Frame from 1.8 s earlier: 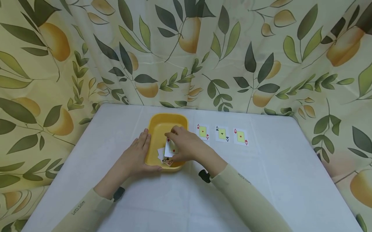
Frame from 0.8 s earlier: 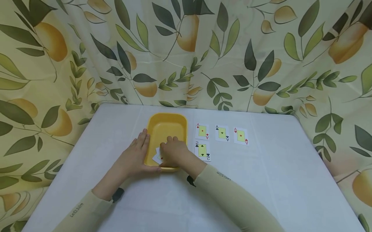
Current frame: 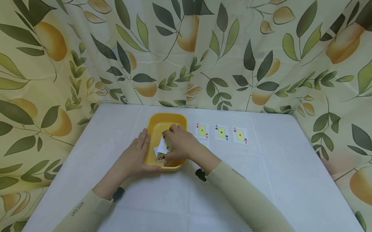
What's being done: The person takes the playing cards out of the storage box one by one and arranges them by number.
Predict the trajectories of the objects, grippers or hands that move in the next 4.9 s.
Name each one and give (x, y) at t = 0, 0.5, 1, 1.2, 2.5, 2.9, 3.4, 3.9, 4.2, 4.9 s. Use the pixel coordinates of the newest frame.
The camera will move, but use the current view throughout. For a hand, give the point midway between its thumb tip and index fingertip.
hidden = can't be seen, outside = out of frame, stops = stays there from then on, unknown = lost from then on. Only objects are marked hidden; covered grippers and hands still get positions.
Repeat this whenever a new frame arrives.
two of diamonds playing card: (164, 146) (187, 138) (205, 140) (209, 143) (222, 153) stops
right hand: (171, 145) (192, 138) (210, 140) (213, 143) (221, 148) (195, 143) (170, 156) (165, 153) (167, 157) (161, 156)

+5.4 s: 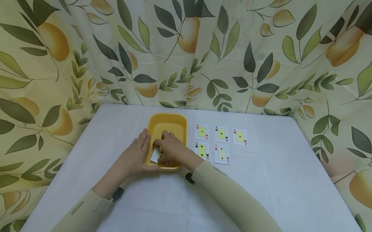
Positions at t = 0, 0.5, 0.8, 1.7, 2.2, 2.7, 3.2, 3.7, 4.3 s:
three of spades playing card: (158, 153) (158, 154) (157, 155) (177, 141) (195, 151) (203, 167) (203, 174) stops
right hand: (162, 155) (162, 156) (161, 158) (181, 141) (199, 150) (206, 166) (205, 173) (205, 168) (178, 150)

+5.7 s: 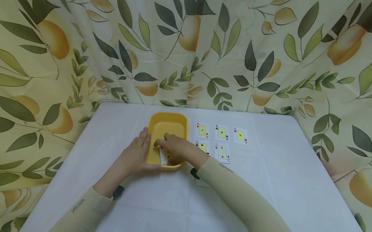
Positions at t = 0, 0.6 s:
three of hearts playing card: (167, 155) (171, 143)
right hand: (169, 153) (173, 144)

